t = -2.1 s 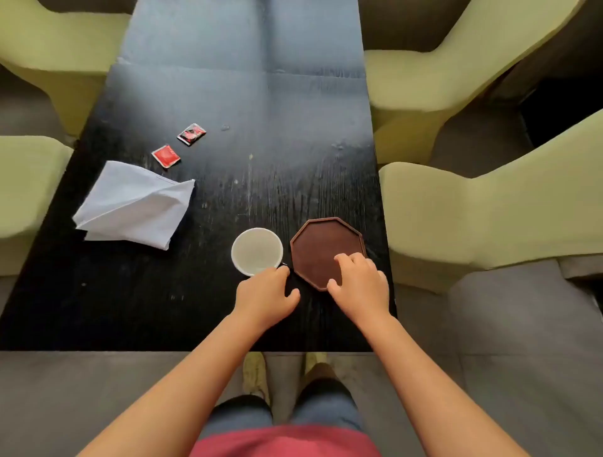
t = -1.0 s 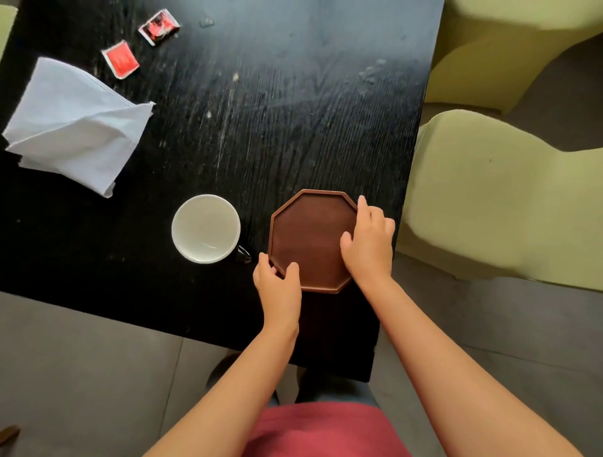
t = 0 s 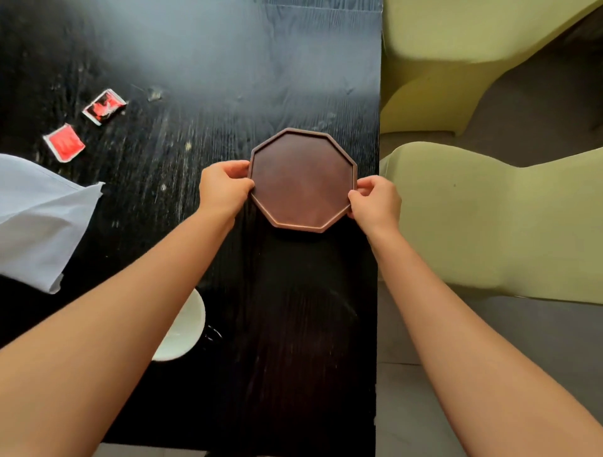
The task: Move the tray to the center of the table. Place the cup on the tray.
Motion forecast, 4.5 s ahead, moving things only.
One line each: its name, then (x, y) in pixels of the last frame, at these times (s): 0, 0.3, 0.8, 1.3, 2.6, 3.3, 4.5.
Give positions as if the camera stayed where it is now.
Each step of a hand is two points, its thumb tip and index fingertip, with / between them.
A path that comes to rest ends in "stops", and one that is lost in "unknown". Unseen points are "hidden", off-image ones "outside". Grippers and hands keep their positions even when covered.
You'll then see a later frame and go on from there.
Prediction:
brown octagonal tray: (302, 180) (304, 155) (298, 154) (297, 152) (285, 157) stops
black cup with white interior: (179, 327) (179, 327) (179, 327) (179, 327) (179, 327) (167, 319) (194, 201)
left hand: (250, 187)/(254, 163) (252, 164)/(259, 140) (243, 160)/(248, 140) (250, 148)/(251, 138) (80, 336)/(74, 295) (142, 330)/(154, 290) (159, 191)/(184, 181)
right hand: (353, 194)/(350, 186) (353, 169)/(351, 164) (344, 163)/(343, 158) (346, 151)/(348, 147) (187, 321)/(208, 280) (187, 335)/(203, 289) (243, 207)/(256, 174)

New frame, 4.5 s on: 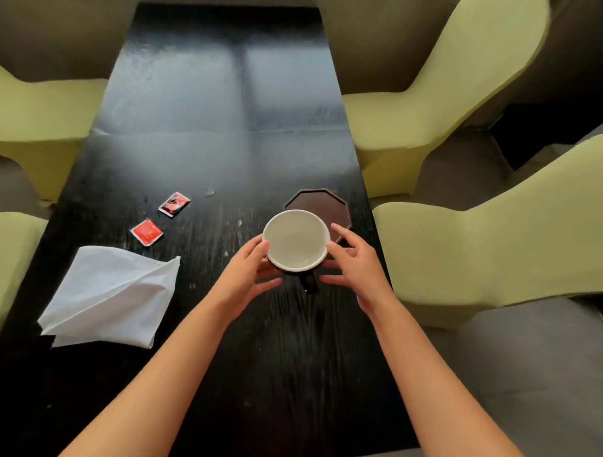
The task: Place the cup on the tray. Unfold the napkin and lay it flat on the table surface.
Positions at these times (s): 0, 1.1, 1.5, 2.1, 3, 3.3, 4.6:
black cup with white interior: (296, 243) (322, 200) (321, 205) (321, 204) (317, 209) stops
white cloth napkin: (113, 297) (113, 297) (113, 297) (113, 297) (113, 297) (113, 297) (127, 293)
left hand: (269, 242)/(279, 236) (303, 196)/(306, 188) (302, 202)/(303, 195) (300, 204)/(300, 198) (298, 186)/(284, 175) (238, 175)/(221, 158) (19, 337)/(20, 317)
right hand: (325, 242)/(326, 224) (338, 205)/(339, 191) (338, 210)/(339, 195) (338, 207)/(338, 192) (324, 180)/(327, 171) (274, 161)/(280, 148) (106, 315)/(99, 290)

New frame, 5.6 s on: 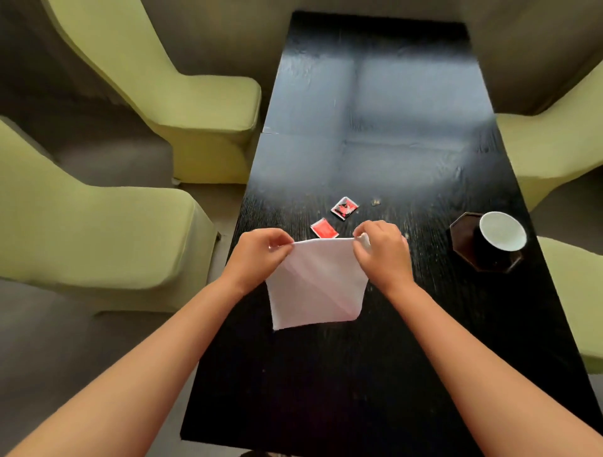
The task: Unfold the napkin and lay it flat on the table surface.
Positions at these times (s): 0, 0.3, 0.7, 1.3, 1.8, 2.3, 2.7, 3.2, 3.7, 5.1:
white cloth napkin: (316, 281) (294, 262) (321, 243) (330, 254) (378, 270) (391, 266) (397, 251) (359, 249) (405, 149) (371, 341)
left hand: (289, 246)/(294, 245) (323, 198)/(326, 197) (306, 181)/(321, 183) (279, 198)/(289, 141) (400, 218)/(407, 210) (401, 198)/(394, 191) (357, 201)/(351, 198) (371, 205)/(372, 208) (315, 14)/(318, 14) (295, 433)/(299, 425)
right hand: (359, 239)/(357, 234) (319, 252)/(331, 220) (353, 223)/(378, 194) (360, 217)/(354, 228) (413, 205)/(411, 200) (430, 208)/(435, 203) (468, 207)/(474, 204) (468, 268)/(472, 265) (552, 40)/(538, 48) (463, 454)/outside

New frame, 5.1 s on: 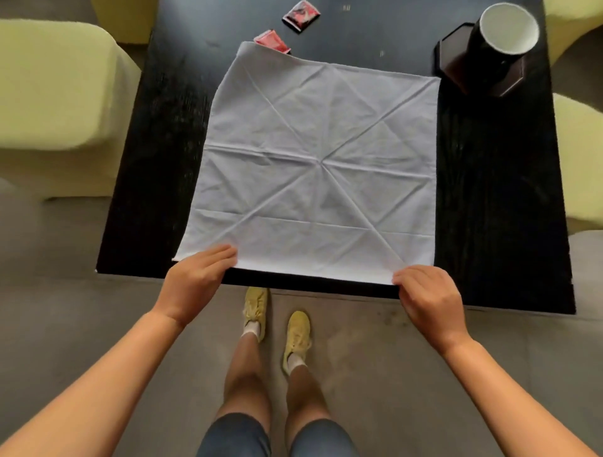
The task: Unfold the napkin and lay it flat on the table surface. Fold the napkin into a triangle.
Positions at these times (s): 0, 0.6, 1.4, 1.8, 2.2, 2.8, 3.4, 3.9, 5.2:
white cloth napkin: (318, 165) (317, 176) (319, 172) (318, 171) (318, 170) (317, 175) (310, 170) (325, 174) (288, 134)
left hand: (226, 261)/(234, 257) (257, 263)/(256, 229) (287, 192)/(269, 158) (311, 180)/(312, 154) (288, 132)/(267, 102) (265, 102)/(249, 72) (361, 192)/(357, 164) (401, 275)/(405, 239) (254, 141)/(259, 135)
right hand: (410, 276)/(401, 281) (381, 280)/(385, 250) (354, 209)/(374, 180) (332, 185)/(338, 158) (355, 149)/(376, 120) (374, 104)/(401, 78) (374, 171)/(392, 144) (419, 285)/(445, 269) (281, 68)/(277, 70)

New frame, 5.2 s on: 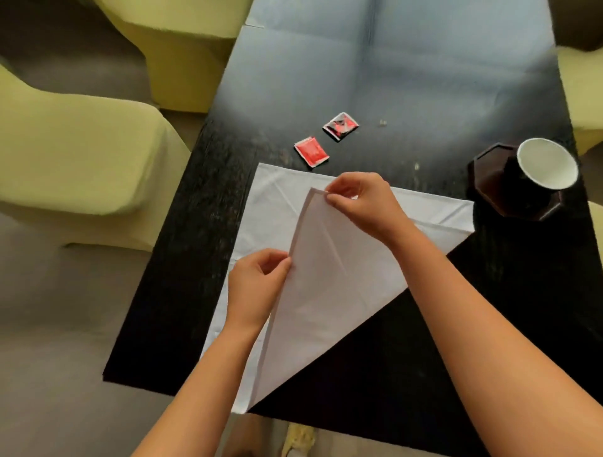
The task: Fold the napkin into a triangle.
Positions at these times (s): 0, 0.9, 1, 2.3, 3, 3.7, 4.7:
white cloth napkin: (330, 273) (289, 249) (289, 250) (340, 275) (347, 306) (352, 315) (350, 315)
left hand: (289, 260)/(296, 257) (241, 207)/(242, 217) (241, 208)/(239, 217) (333, 328)/(351, 297) (360, 336)/(359, 297) (458, 369)/(454, 324) (328, 330)/(323, 289)
right hand: (325, 196)/(321, 196) (274, 162)/(272, 164) (274, 162)/(274, 163) (461, 362)/(461, 363) (373, 333)/(401, 308) (497, 388)/(523, 363) (338, 328)/(347, 289)

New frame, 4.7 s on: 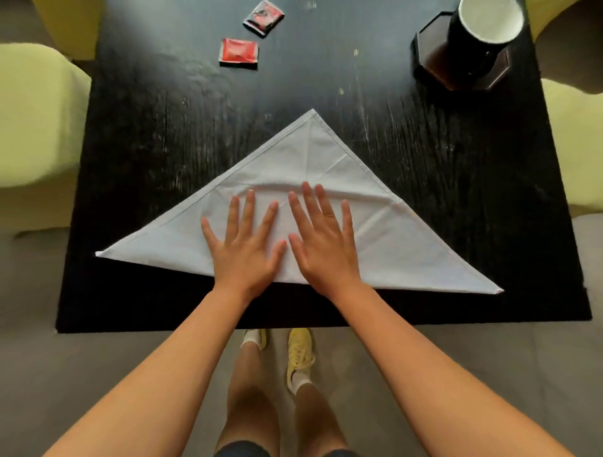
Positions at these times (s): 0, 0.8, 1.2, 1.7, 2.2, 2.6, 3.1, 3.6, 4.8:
white cloth napkin: (303, 219) (300, 218) (297, 216) (299, 215) (297, 216) (305, 217) (306, 210) (284, 205) (279, 209)
left hand: (283, 239)/(272, 200) (241, 244)/(224, 201) (291, 256)/(279, 217) (308, 248)/(287, 207) (381, 258)/(379, 219) (384, 256)/(382, 217) (350, 264)/(333, 217) (321, 261)/(301, 226) (308, 269)/(310, 235)
right hand: (292, 234)/(295, 193) (285, 234)/(284, 197) (290, 185)/(270, 165) (372, 136)/(383, 108) (471, 279)/(479, 280) (504, 263)/(502, 245) (474, 172)/(473, 166) (331, 101)/(333, 104) (307, 183)/(307, 142)

